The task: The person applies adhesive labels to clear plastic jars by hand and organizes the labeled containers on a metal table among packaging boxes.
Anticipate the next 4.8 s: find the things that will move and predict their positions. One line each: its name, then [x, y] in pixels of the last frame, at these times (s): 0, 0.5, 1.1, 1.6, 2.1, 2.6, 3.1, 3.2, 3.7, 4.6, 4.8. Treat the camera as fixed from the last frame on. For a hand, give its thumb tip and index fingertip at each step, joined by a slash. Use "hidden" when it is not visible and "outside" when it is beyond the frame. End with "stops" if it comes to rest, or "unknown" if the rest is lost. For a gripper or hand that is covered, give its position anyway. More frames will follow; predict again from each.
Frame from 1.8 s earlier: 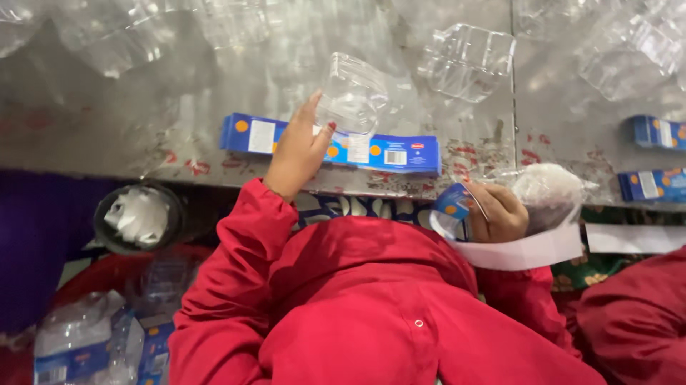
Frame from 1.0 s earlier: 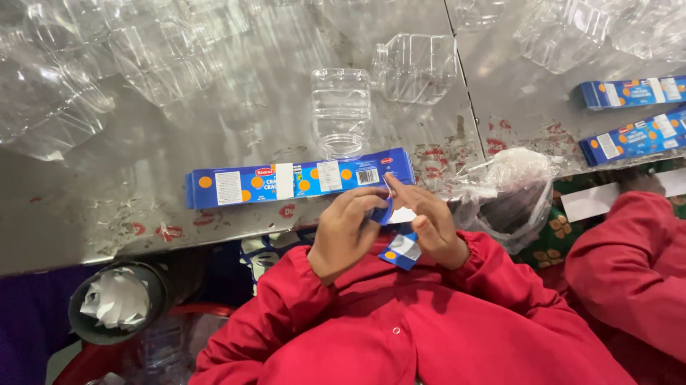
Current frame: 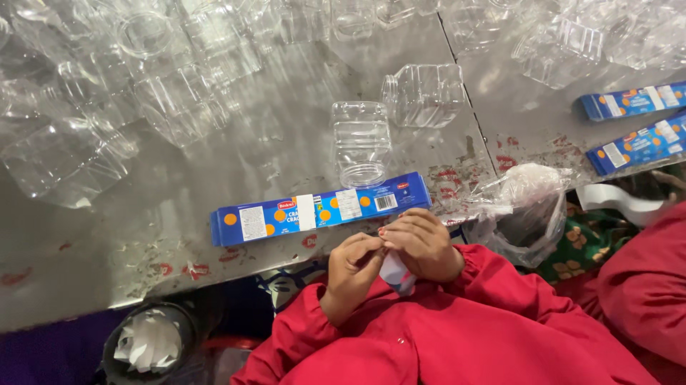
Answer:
blue cracker label: [398, 272] [401, 274] [397, 272] [408, 272] [404, 272] [396, 251] [280, 226] [318, 230] [354, 223] [369, 227] [375, 234]
left hand: [384, 251]/[387, 244] [376, 246]/[379, 239] [376, 243]/[377, 237] [374, 248]/[375, 241] [379, 248]/[379, 241] [358, 247]/[360, 236] [241, 229]/[223, 227] [295, 232]/[298, 216] [368, 245]/[366, 240] [385, 253]/[385, 246] [387, 258]/[388, 250]
right hand: [387, 242]/[389, 237] [387, 243]/[388, 231] [392, 234]/[391, 227] [418, 204]/[411, 210] [391, 237]/[388, 235] [424, 208]/[390, 199] [395, 231]/[390, 231] [393, 236]/[390, 238] [388, 242]/[381, 233] [395, 256]/[395, 243] [393, 259]/[399, 251]

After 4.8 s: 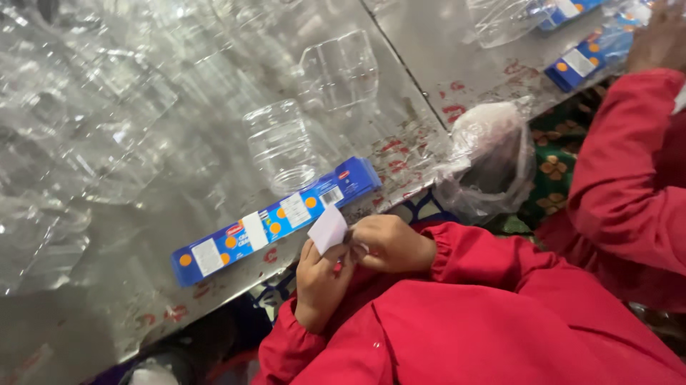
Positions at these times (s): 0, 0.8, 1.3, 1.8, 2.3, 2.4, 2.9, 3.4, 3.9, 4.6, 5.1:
clear plastic jar: [282, 147] [282, 147] [282, 147] [282, 147] [282, 147] [260, 155] [321, 252] [353, 276] [366, 277] [374, 233] [351, 211]
blue cracker label: [330, 232] [344, 231] [322, 237] [358, 256] [392, 224] [395, 226] [423, 236] [374, 281] [388, 274] [363, 212] [356, 198]
left hand: [348, 253]/[345, 246] [358, 258]/[355, 253] [334, 257]/[330, 250] [348, 261]/[347, 253] [308, 199]/[275, 174] [292, 189]/[240, 171] [294, 244]/[277, 222] [342, 275]/[332, 221] [367, 308]/[339, 224] [324, 239]/[331, 236] [341, 252]/[328, 235]
right hand: [357, 251]/[359, 241] [366, 254]/[369, 248] [475, 150]/[478, 143] [382, 247]/[368, 239] [408, 200]/[399, 201] [409, 202]/[401, 203] [432, 205]/[426, 207] [383, 268]/[396, 254] [399, 261]/[416, 249] [413, 243]/[388, 197] [393, 244]/[390, 239]

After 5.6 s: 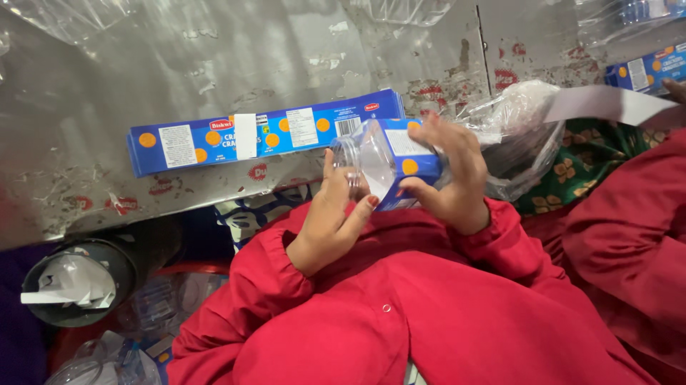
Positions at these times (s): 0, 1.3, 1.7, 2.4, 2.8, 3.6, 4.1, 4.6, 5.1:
clear plastic jar: [394, 163] [460, 37] [457, 39] [454, 39] [453, 37] [451, 22] stops
blue cracker label: [407, 158] [429, 61] [426, 63] [424, 64] [422, 64] [421, 53] stops
blue cracker label: hidden hidden hidden hidden hidden [331, 87] [371, 173] [342, 110] [334, 105]
left hand: [369, 199]/[363, 181] [371, 206]/[357, 169] [372, 209]/[360, 174] [385, 205]/[379, 179] [369, 145]/[364, 97] [337, 111]/[332, 88] [419, 215]/[442, 203] [363, 163]/[361, 159] [374, 169]/[376, 159]
right hand: [405, 176]/[424, 134] [429, 96]/[510, 48] [428, 96]/[508, 50] [426, 96]/[506, 49] [423, 98]/[507, 48] [430, 118]/[508, 77] [373, 148]/[369, 123] [395, 162]/[390, 146] [382, 164]/[382, 154]

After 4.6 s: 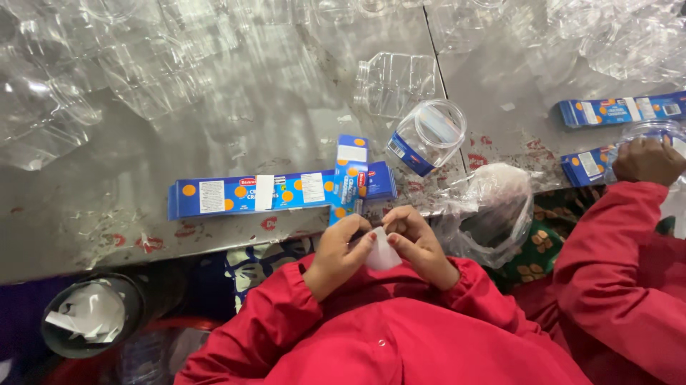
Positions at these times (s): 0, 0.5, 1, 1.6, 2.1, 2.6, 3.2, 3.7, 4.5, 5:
blue cracker label: [352, 192] [346, 188] [342, 189] [345, 195] [372, 230] [303, 212] [355, 220] [372, 222] [361, 232] [374, 230]
left hand: [368, 235]/[366, 232] [377, 240]/[379, 232] [372, 240]/[375, 232] [351, 225]/[354, 219] [344, 227]/[359, 206] [260, 199]/[250, 178] [370, 240]/[367, 236] [372, 249]/[372, 245] [360, 245]/[359, 236] [346, 230]/[349, 219]
right hand: [395, 235]/[391, 222] [384, 235]/[384, 227] [386, 234]/[385, 224] [457, 187]/[449, 189] [395, 239]/[370, 249] [391, 231]/[385, 233] [386, 243]/[379, 232] [395, 228]/[396, 230] [475, 198]/[481, 197] [408, 227]/[404, 229]

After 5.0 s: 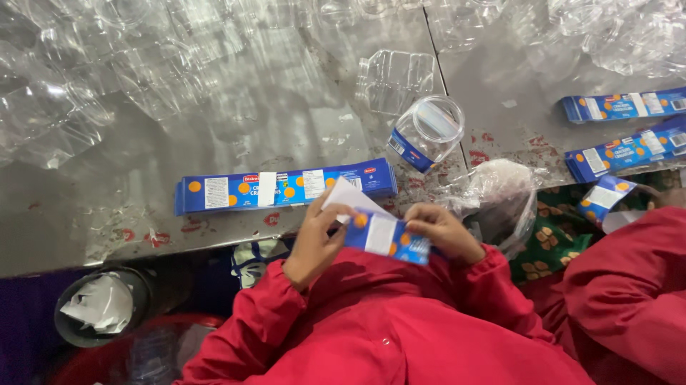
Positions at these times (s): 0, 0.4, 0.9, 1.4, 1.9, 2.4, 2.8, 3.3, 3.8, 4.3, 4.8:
clear plastic jar: [163, 83] [163, 83] [177, 87] [263, 145] [310, 200] [373, 259] [367, 266] [379, 251] [377, 198] [388, 224] [386, 231]
blue cracker label: [377, 228] [454, 230] [441, 244] [440, 243] [437, 237] [385, 279] [387, 278] [381, 246] [375, 189] [396, 227] [396, 235]
left hand: [349, 228]/[351, 216] [232, 107]/[200, 78] [200, 122]/[152, 90] [292, 186]/[254, 139] [301, 183]/[288, 161] [348, 239]/[361, 216] [361, 276]/[360, 223] [341, 250]/[341, 232] [344, 224]/[341, 220] [378, 247]/[367, 240] [380, 251]/[362, 238]
right hand: [411, 224]/[408, 226] [466, 204]/[451, 209] [462, 211]/[453, 216] [450, 206]/[448, 209] [454, 212]/[450, 211] [405, 260]/[416, 259] [400, 261]/[418, 257] [407, 261]/[391, 215] [392, 228]/[406, 202] [402, 241]/[398, 209] [395, 230]/[391, 205]

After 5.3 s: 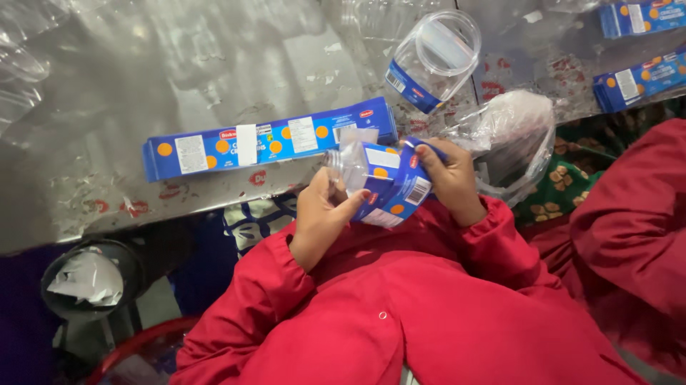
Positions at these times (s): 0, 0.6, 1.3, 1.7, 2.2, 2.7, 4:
clear plastic jar: [433, 61] [433, 61] [433, 61] [433, 61] [433, 61] [357, 156] [339, 176]
clear plastic jar: [370, 176] [369, 169] [312, 50] stops
blue cracker label: [411, 88] [411, 88] [411, 88] [411, 88] [411, 88] [359, 163] [343, 187]
blue cracker label: [377, 176] [395, 170] [312, 85] stops
blue cracker label: [409, 187] [438, 190] [394, 205] [380, 167] [369, 187] [320, 187] [253, 178]
left hand: [364, 193]/[342, 191] [344, 199]/[349, 180] [366, 131]/[369, 106] [420, 199]/[425, 171] [333, 153]/[333, 148] [298, 144]/[298, 139] [208, 163]/[216, 157]
right hand: [421, 149]/[410, 147] [479, 144]/[440, 148] [442, 166]/[425, 153] [447, 203]/[421, 157] [421, 159]/[503, 112] [454, 109]/[518, 62] [364, 212]/[359, 137]

